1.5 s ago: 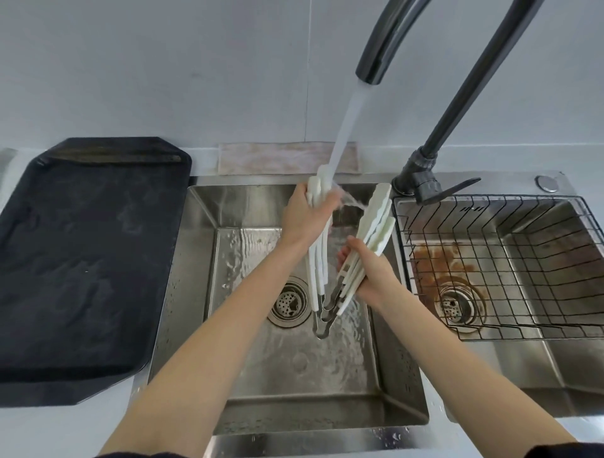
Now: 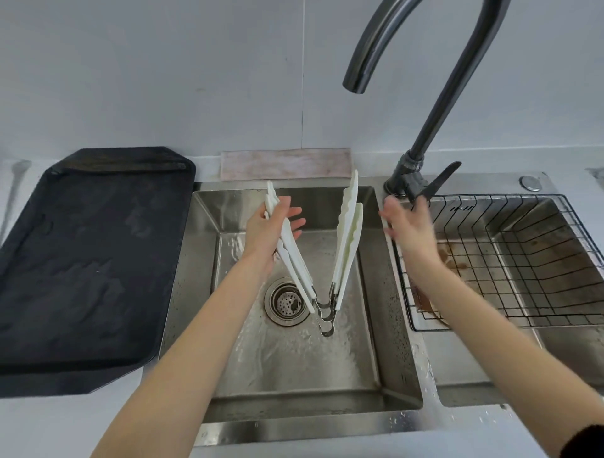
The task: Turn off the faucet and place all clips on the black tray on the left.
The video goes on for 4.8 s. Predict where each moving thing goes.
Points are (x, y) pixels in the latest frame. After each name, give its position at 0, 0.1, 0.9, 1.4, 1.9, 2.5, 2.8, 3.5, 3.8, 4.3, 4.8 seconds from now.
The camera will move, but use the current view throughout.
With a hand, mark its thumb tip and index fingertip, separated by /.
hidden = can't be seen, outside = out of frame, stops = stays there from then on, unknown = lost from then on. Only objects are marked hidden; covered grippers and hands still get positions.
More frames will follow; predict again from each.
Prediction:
bunch of white tongs: (319, 253) (317, 259) (313, 282) (303, 293) (273, 275) (78, 224) (40, 226) (29, 228) (15, 200) stops
left hand: (289, 197)/(288, 199) (287, 200)/(286, 201) (304, 284)/(303, 277) (293, 287)/(294, 280) (274, 272)/(274, 263) (149, 222)/(152, 218) (123, 230)/(125, 228) (117, 244)/(88, 222) (117, 257)/(104, 230) (133, 231)/(119, 206) (139, 223)/(121, 197)
right hand: (377, 205)/(410, 196) (337, 238)/(372, 222) (320, 278)/(319, 285) (314, 283)/(316, 288) (298, 270)/(303, 267) (182, 226)/(198, 227) (148, 241)/(163, 237) (153, 234)/(163, 216) (142, 271)/(140, 235) (159, 239)/(149, 210) (161, 224)/(157, 189)

